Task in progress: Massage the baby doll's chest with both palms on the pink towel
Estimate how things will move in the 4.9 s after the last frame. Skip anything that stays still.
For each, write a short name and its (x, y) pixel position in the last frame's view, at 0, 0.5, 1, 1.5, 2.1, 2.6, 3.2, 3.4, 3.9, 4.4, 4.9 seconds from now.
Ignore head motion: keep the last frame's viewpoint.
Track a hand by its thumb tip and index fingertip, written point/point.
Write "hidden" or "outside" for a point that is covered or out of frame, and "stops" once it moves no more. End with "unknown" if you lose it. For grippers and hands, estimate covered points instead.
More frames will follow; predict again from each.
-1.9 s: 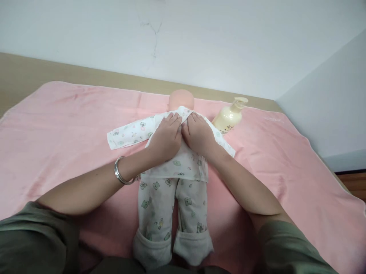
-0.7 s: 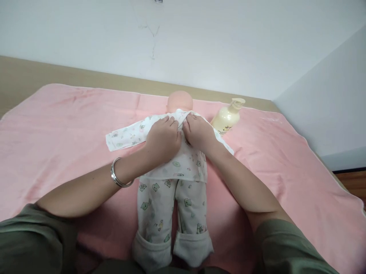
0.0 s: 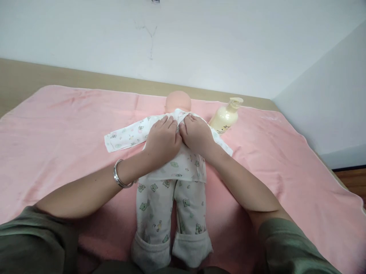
left hand: (177, 131)/(178, 124) (176, 127)/(176, 128) (174, 124)/(172, 113) (175, 125)/(172, 113) (174, 122)/(172, 117) (174, 127)/(170, 131) (170, 122)/(166, 127) (171, 122)/(170, 127) (170, 122)/(170, 114) (170, 123)/(170, 114) (172, 129)/(174, 117)
right hand: (183, 122)/(183, 125) (184, 124)/(184, 132) (182, 131)/(182, 138) (183, 124)/(179, 117) (180, 126)/(178, 124) (180, 121)/(179, 123) (176, 129)/(180, 134) (177, 128)/(177, 124) (177, 128)/(177, 115) (179, 126)/(179, 113) (178, 128)/(180, 116)

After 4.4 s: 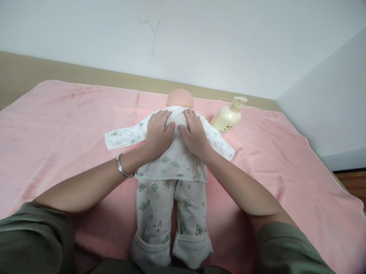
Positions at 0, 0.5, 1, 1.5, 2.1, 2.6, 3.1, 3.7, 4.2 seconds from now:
left hand: (172, 122)/(172, 113) (174, 128)/(176, 115) (176, 127)/(179, 118) (173, 122)/(175, 112) (171, 124)/(171, 113) (171, 125)/(172, 113) (171, 124)/(173, 113) (171, 124)/(174, 113) (183, 118)/(183, 104)
right hand: (181, 125)/(181, 112) (180, 127)/(181, 114) (181, 121)/(183, 108) (180, 124)/(182, 111) (180, 123)/(175, 111) (184, 122)/(176, 110) (182, 125)/(174, 114) (174, 134)/(171, 121) (246, 87)/(239, 67)

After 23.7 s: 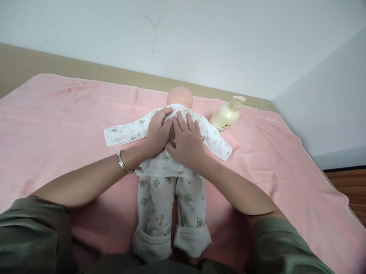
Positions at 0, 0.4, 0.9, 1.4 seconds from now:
right hand: (169, 139)/(172, 116) (180, 119)/(186, 106) (178, 128)/(169, 114) (178, 131)/(179, 116)

